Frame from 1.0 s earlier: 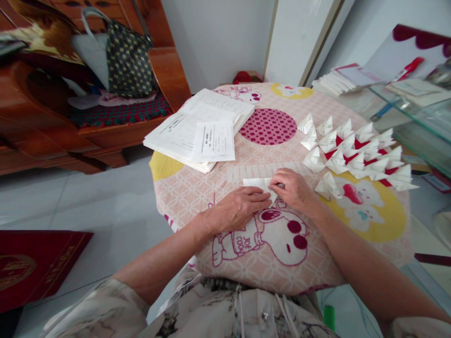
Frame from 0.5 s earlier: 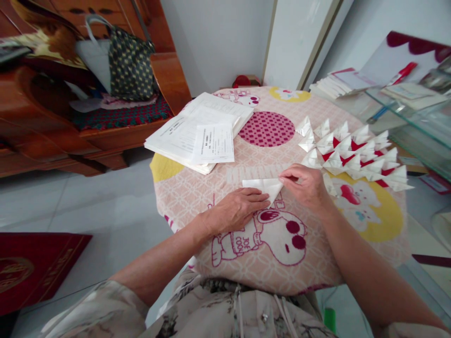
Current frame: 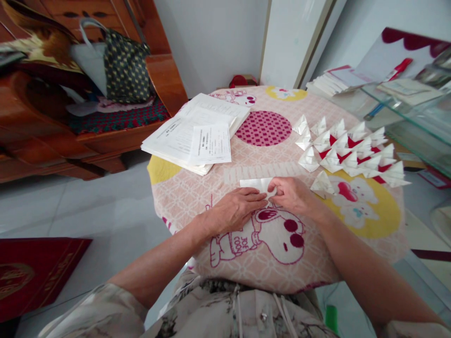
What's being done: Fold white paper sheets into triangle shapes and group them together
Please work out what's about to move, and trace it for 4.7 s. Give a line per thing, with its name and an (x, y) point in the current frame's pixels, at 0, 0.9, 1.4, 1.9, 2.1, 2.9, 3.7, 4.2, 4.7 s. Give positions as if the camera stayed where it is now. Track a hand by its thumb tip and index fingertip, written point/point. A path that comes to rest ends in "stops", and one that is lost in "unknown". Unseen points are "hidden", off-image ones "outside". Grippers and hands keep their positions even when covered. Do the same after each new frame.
left hand: (255, 211)/(270, 205) (252, 210)/(270, 205) (257, 208)/(271, 205) (264, 214)/(276, 204) (263, 214)/(276, 204) (263, 213)/(276, 204) (261, 213)/(270, 210) (248, 192)/(252, 194) (256, 195)/(263, 191)
right hand: (273, 197)/(270, 193) (275, 195)/(273, 192) (281, 178)/(274, 172) (270, 181)/(264, 175) (269, 180)/(264, 176) (271, 179)/(266, 181) (270, 187)/(268, 195) (270, 192)/(266, 199) (272, 196)/(269, 204)

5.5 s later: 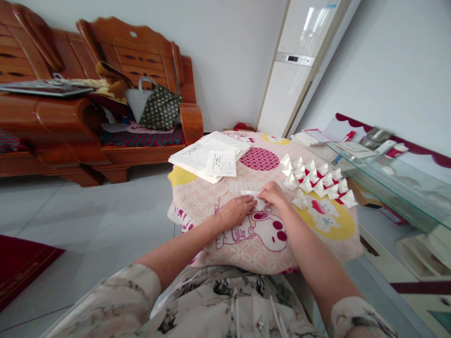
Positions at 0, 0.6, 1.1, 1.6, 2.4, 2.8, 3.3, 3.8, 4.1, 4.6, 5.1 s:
left hand: (248, 210)/(257, 206) (248, 209)/(257, 205) (252, 193)/(254, 185) (246, 194)/(256, 186) (253, 197)/(251, 195) (252, 195)/(253, 193) (247, 192)/(253, 194) unknown
right hand: (260, 198)/(262, 198) (275, 192)/(273, 191) (258, 197)/(259, 198) (258, 198)/(259, 198) (269, 191)/(271, 185) (268, 195)/(269, 197) (273, 194)/(269, 192) (269, 210)/(262, 213) (267, 204)/(266, 209) stops

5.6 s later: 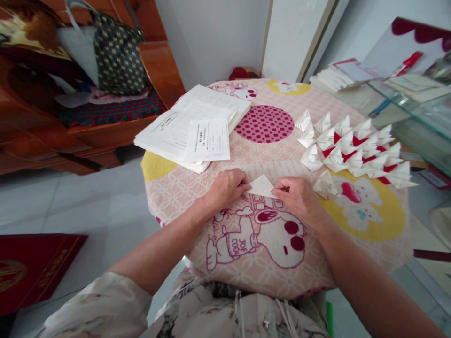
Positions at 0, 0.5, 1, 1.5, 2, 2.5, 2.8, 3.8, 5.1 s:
left hand: (248, 186)/(244, 188) (253, 194)/(262, 196) (250, 200)/(265, 195) (252, 197)/(263, 196) (251, 195)/(260, 196) (251, 193)/(260, 194) (256, 187)/(256, 182) (233, 179)/(250, 169) (253, 180)/(247, 184)
right hand: (274, 190)/(275, 196) (273, 190)/(277, 195) (279, 190)/(282, 194) (269, 191)/(265, 191) (276, 193)/(274, 195) (274, 189)/(272, 190) (265, 189)/(265, 190) (267, 181)/(267, 170) (260, 185)/(264, 184)

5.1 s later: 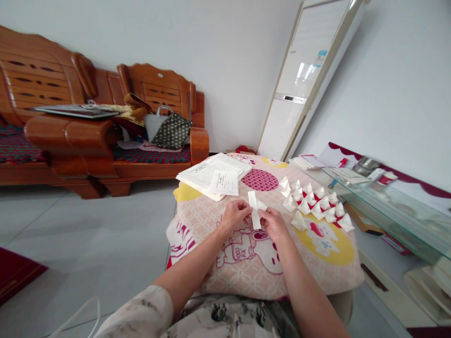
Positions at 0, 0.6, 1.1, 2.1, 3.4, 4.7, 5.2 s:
small folded white paper: (256, 209) (255, 213) (259, 215) (251, 205) (255, 219) (257, 216) (258, 217)
left hand: (253, 209)/(249, 212) (254, 207)/(250, 212) (258, 208)/(255, 214) (247, 205)/(247, 208) (260, 223)/(255, 218) (255, 215)/(254, 217) (255, 216)/(256, 217)
right hand: (258, 211)/(260, 213) (258, 211)/(256, 214) (258, 208)/(256, 216) (258, 211)/(252, 208) (262, 213)/(260, 218) stops

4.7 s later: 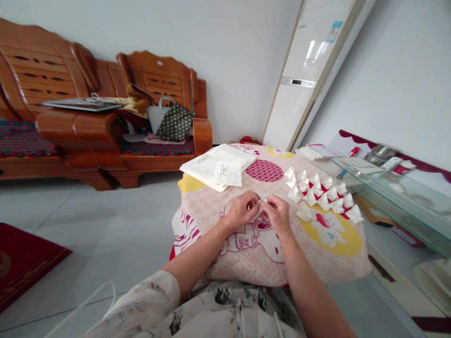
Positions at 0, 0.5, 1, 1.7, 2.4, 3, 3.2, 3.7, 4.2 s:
left hand: (258, 205)/(257, 207) (258, 206)/(259, 208) (258, 202)/(258, 204) (262, 201)/(257, 206) (258, 197)/(252, 207) (249, 193)/(253, 199) (240, 184)/(250, 194) (257, 195)/(256, 200) (262, 205)/(261, 205)
right hand: (261, 202)/(266, 210) (263, 204)/(266, 209) (263, 201)/(264, 209) (263, 200)/(263, 206) (275, 199)/(276, 200) (278, 202)/(279, 199) (273, 203)/(275, 201) (274, 202)/(270, 193) (265, 204)/(265, 205)

